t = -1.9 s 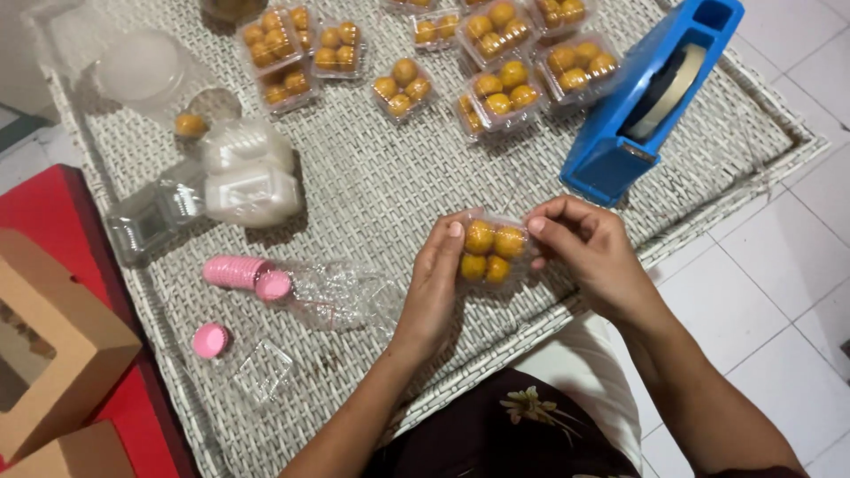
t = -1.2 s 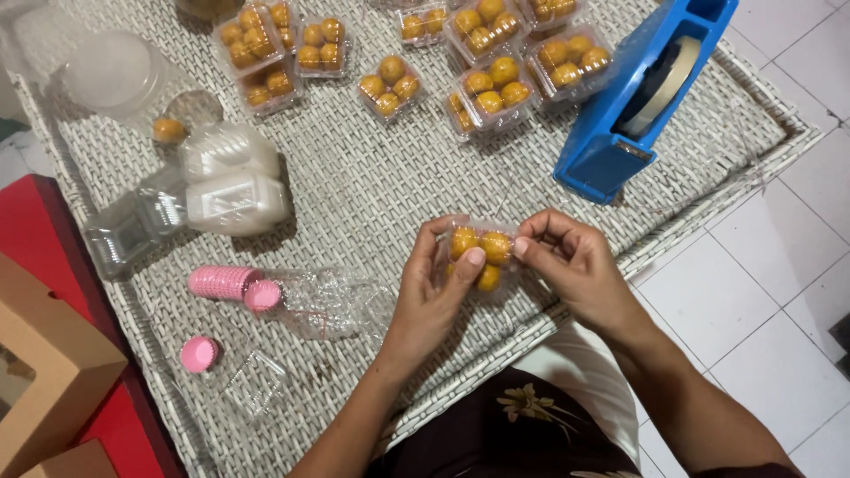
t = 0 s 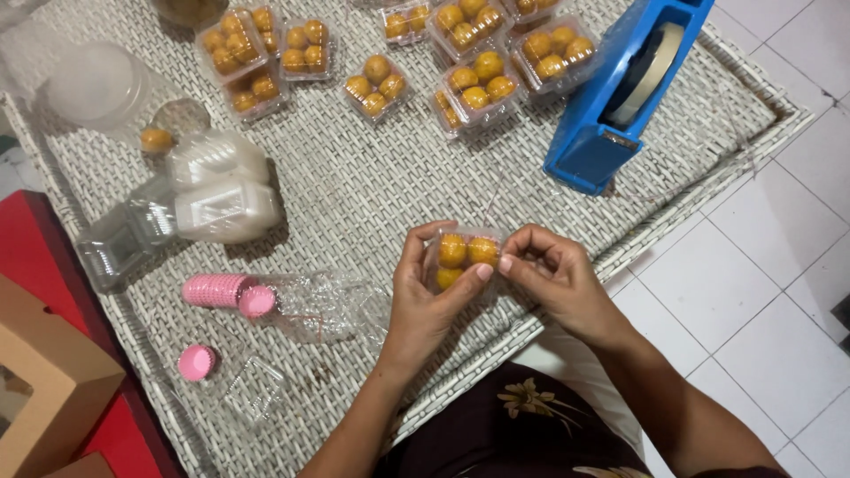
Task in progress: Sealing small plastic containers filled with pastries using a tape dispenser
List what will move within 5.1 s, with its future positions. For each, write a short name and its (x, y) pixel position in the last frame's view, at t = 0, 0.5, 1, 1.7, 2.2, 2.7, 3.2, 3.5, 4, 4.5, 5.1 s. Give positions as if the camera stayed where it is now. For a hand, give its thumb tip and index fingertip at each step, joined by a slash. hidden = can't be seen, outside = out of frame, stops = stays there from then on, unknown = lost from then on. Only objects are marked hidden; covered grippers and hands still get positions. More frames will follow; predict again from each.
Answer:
clear plastic container of four pastries: (465, 260) (468, 259) (479, 271) (492, 277) (496, 265) (495, 262) (539, 249) (515, 246) (478, 253) (444, 263) (443, 260)
strip of clear tape: hidden hidden hidden hidden hidden hidden hidden (598, 134) (507, 240) (469, 252) (467, 254)
left hand: (489, 271)/(452, 224) (470, 253)/(453, 211) (480, 266)/(462, 252) (503, 267)/(483, 266) (506, 263)/(490, 252) (509, 256)/(501, 233) (558, 259)/(554, 223) (535, 253)/(510, 231) (506, 260)/(486, 237) (475, 269)/(452, 252) (472, 264)/(449, 250)
right hand: (496, 259)/(497, 257) (542, 241)/(540, 220) (651, 124)/(627, 93) (617, 132)/(614, 130) (625, 123)/(608, 118) (631, 101)/(619, 99) (639, 84)/(625, 86) (601, 127)/(569, 119) (503, 218)/(514, 226) (463, 234)/(475, 246) (453, 240)/(472, 246)

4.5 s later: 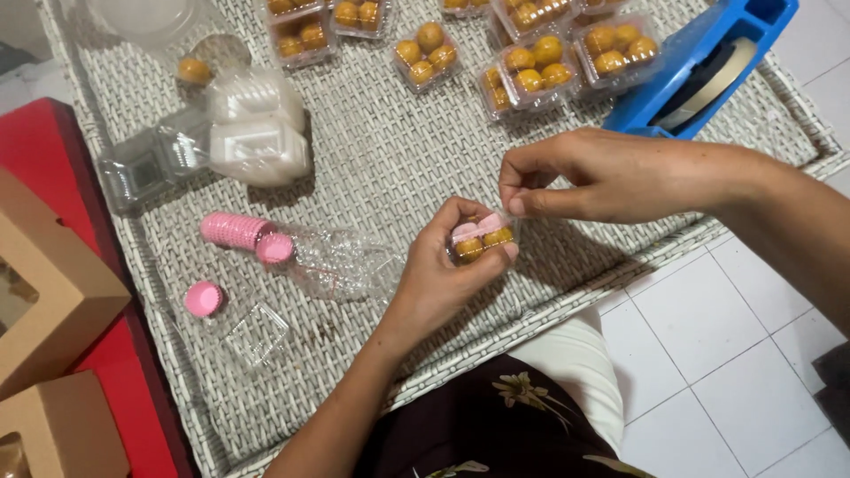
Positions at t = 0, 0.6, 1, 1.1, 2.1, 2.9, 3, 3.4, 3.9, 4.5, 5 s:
left hand: (513, 249)/(492, 230) (510, 245)/(488, 227) (507, 242)/(487, 225) (509, 241)/(490, 224) (475, 228)/(478, 223) (493, 230)/(489, 233) (494, 235)/(489, 234) (500, 240)/(494, 235) (505, 238)/(494, 233) (496, 237)/(491, 235) (497, 238)/(490, 235)
right hand: (510, 211)/(518, 226) (495, 216)/(513, 227) (495, 221)/(509, 219) (496, 222)/(509, 218) (498, 219)/(504, 216) (500, 236)/(515, 232) (502, 234)/(518, 232) (501, 225)/(516, 240) (507, 225)/(503, 202) (517, 221)/(511, 207) (499, 246)/(494, 223)

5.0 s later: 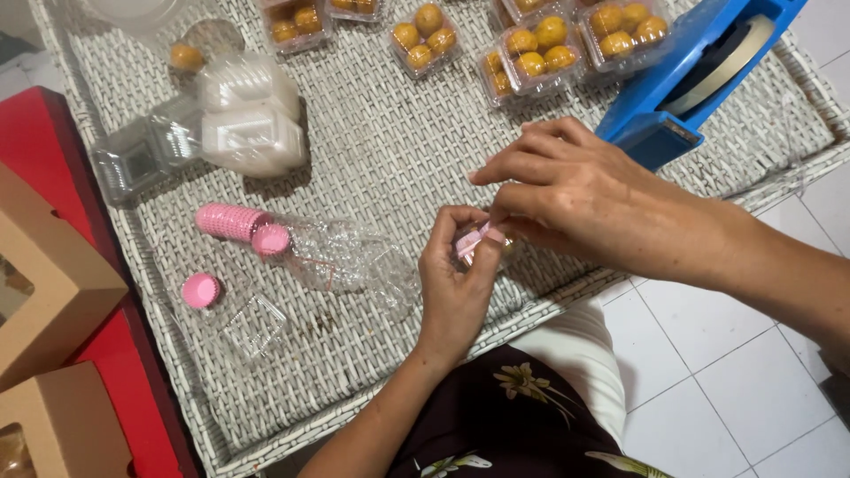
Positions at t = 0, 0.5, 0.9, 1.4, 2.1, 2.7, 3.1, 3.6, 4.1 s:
clear plastic container of four pastries: (482, 244) (493, 239) (510, 229) (520, 228) (524, 228) (530, 225) (537, 222) (540, 222) (548, 228)
left hand: (496, 230)/(490, 226) (493, 231)/(496, 224) (494, 225)/(508, 195) (491, 224)/(507, 190) (502, 215)/(508, 200) (502, 210)/(505, 195) (502, 204)/(505, 171) (511, 207)/(512, 184) (532, 206)/(535, 195)
right hand: (498, 238)/(494, 214) (514, 227)/(500, 203) (527, 190)/(539, 210) (535, 191)/(530, 196) (531, 206)/(535, 184) (551, 198)/(542, 173) (546, 199)/(542, 178) (544, 202)/(554, 200) (546, 208)/(571, 204)

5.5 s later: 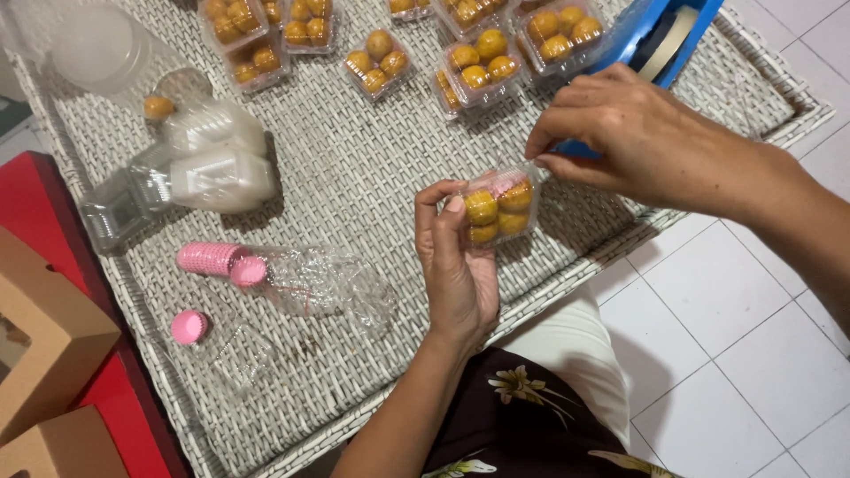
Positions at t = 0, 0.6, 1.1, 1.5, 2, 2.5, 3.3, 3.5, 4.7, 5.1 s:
left hand: (458, 203)/(456, 192) (457, 202)/(455, 189) (460, 195)/(454, 159) (452, 196)/(463, 180) (452, 197)/(463, 180) (454, 199)/(469, 183) (460, 187)/(467, 178) (460, 191)/(464, 178) (443, 194)/(462, 185) (450, 196)/(465, 189)
right hand: (540, 176)/(537, 158) (543, 170)/(547, 164) (541, 176)/(550, 165) (528, 183)/(521, 161) (512, 198)/(490, 181) (497, 183)/(482, 184) (490, 183)/(504, 175) (482, 194)/(494, 181) (512, 167)/(525, 167) (523, 166)/(536, 169)

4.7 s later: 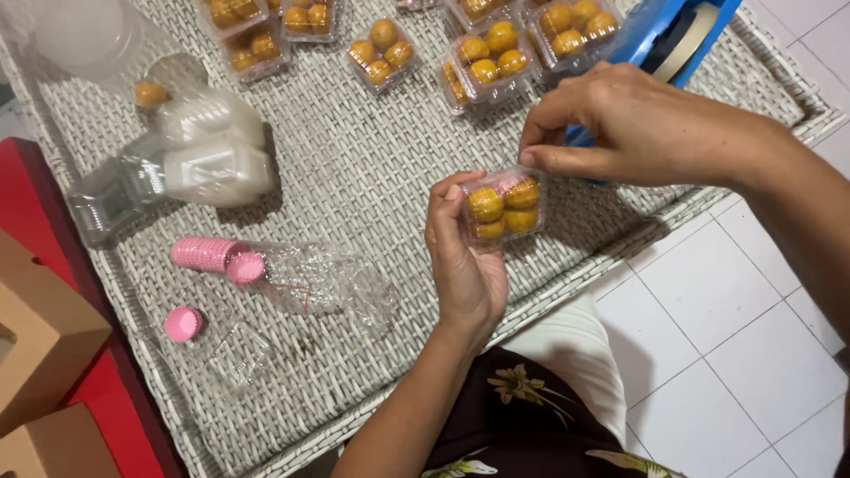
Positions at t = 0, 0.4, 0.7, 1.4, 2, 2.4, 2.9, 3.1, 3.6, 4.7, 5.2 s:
clear plastic container of four pastries: (503, 207) (508, 207) (508, 199) (535, 219) (559, 232) (564, 232) (555, 223) (523, 245) (491, 248) (500, 252) (489, 237)
strip of clear tape: hidden hidden hidden hidden hidden (579, 146) hidden hidden hidden (487, 203) (498, 191)
left hand: (450, 193)/(470, 184) (458, 195)/(474, 188) (451, 192)/(468, 185) (535, 224)/(509, 195) (575, 227)/(557, 174) (582, 222)/(561, 171) (572, 217)/(539, 166) (538, 240)/(502, 185) (498, 247)/(463, 203) (505, 252)/(477, 220) (496, 234)/(463, 210)
right hand: (524, 167)/(536, 167) (535, 166)/(547, 170) (547, 169)/(545, 156) (545, 182)/(559, 179) (596, 156)/(581, 127) (607, 104)/(626, 125) (571, 136)/(596, 140) (498, 212)/(567, 172) (520, 164)/(528, 180) (522, 212)/(524, 202) (532, 193)/(546, 187)

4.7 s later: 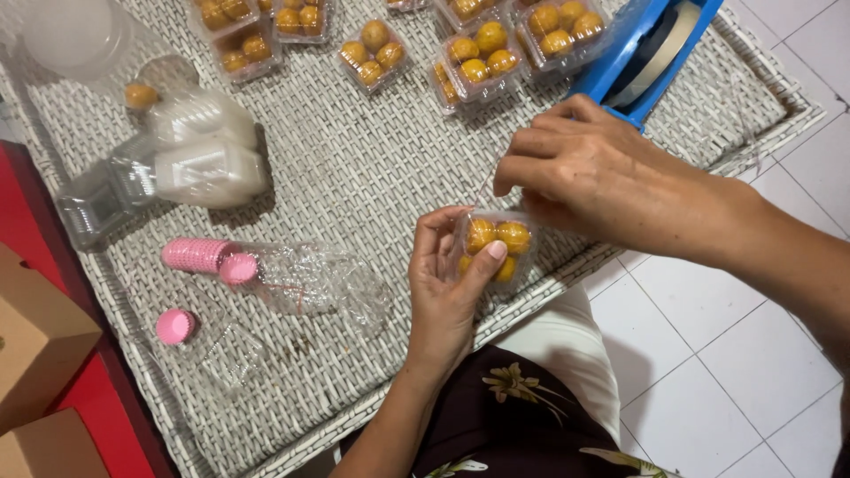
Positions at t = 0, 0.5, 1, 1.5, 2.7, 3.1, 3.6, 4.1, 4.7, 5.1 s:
clear plastic container of four pastries: (494, 247) (483, 233) (489, 230) (493, 230) (495, 214) (495, 210) (501, 211) (490, 203) stops
strip of clear tape: (481, 199) (491, 187) (507, 184) (498, 187) (502, 175) (497, 173) (505, 174) (490, 165) hidden hidden
left hand: (499, 247)/(472, 217) (491, 230)/(457, 207) (494, 226)/(462, 203) (495, 227)/(459, 201) (491, 213)/(453, 189) (491, 207)/(452, 184) (497, 207)/(473, 181) (479, 196)/(459, 173) (460, 183)/(453, 178) (453, 179)/(453, 183)
right hand: (515, 208)/(518, 197) (526, 189)/(539, 183) (546, 198)/(539, 169) (530, 192)/(534, 175) (535, 167)/(532, 169) (531, 173)/(532, 174) (530, 167)/(544, 175) (525, 174)/(496, 158) (527, 179)/(492, 164) (522, 172)/(494, 164)

